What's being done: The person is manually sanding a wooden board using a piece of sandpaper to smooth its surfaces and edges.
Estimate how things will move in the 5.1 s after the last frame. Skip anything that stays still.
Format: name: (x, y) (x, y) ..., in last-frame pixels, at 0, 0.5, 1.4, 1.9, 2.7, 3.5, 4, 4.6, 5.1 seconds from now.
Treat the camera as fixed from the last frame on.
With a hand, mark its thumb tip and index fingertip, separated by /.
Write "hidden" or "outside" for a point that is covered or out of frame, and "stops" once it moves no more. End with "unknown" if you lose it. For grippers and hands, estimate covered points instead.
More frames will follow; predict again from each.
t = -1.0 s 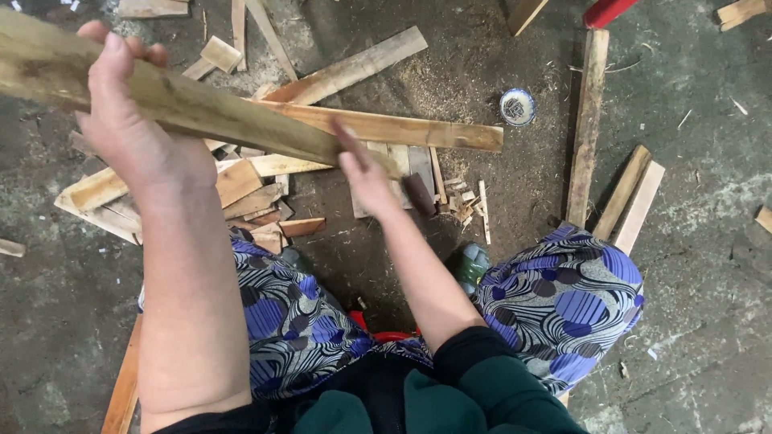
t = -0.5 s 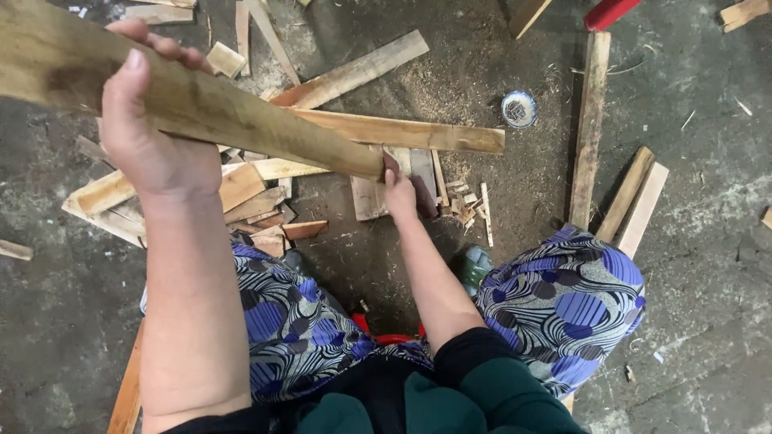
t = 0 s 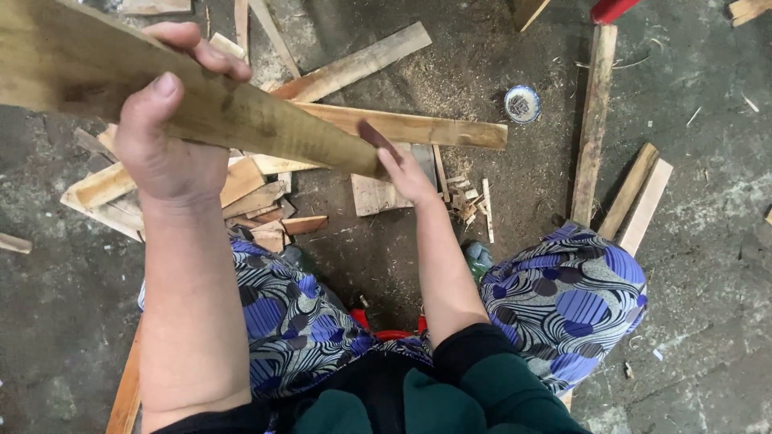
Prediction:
long wooden board: (199, 101) (212, 103) (196, 112) (195, 100) (193, 99) (193, 120) (177, 118) (184, 125) (179, 128)
reddish-brown sandpaper piece: (378, 140) (317, 112) (346, 133) (297, 123) (359, 137) (382, 164) (344, 151) (352, 134) (340, 137)
left hand: (177, 83)/(192, 36) (164, 59)/(148, 19) (134, 56)/(101, 40) (162, 58)/(129, 32) (121, 69)/(122, 24) (102, 55)/(56, 26) (76, 60)/(44, 19) (106, 116)/(124, 38) (114, 121)/(166, 71)
right hand: (377, 148)/(376, 140) (324, 165)/(313, 125) (352, 166)/(341, 139) (310, 172)/(294, 140) (364, 148)/(340, 117) (385, 171)/(385, 176) (349, 162)/(334, 137) (354, 146)/(352, 135) (350, 158)/(328, 148)

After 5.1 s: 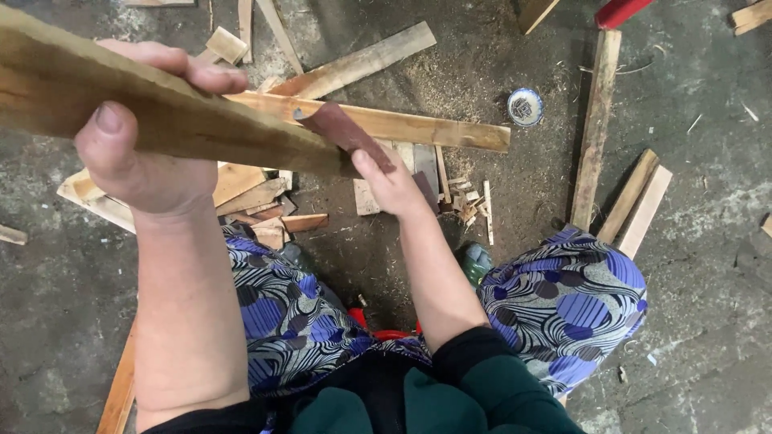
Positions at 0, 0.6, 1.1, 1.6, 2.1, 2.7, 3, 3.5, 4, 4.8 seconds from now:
long wooden board: (187, 118) (194, 91) (200, 93) (183, 96) (172, 96) (171, 87) (181, 71) (158, 79) (151, 88) (158, 113)
reddish-brown sandpaper piece: (345, 133) (337, 130) (363, 147) (383, 158) (337, 128) (346, 123) (375, 139) (369, 156) (359, 144) (374, 149)
left hand: (122, 108)/(174, 59) (164, 54)/outside (177, 53)/outside (48, 102)/(80, 8) (49, 45)/(82, 68) (118, 76)/(20, 78) (171, 67)/(40, 41) (197, 71)/outside (96, 104)/(111, 9) (103, 38)/(61, 49)
right hand: (355, 154)/(333, 144) (338, 155)/(329, 103) (360, 156)/(357, 141) (385, 166)/(378, 184) (342, 158)/(332, 121) (348, 152)/(344, 115) (372, 149)/(375, 135) (367, 164)/(373, 146) (358, 152)/(357, 137) (372, 157)/(373, 154)

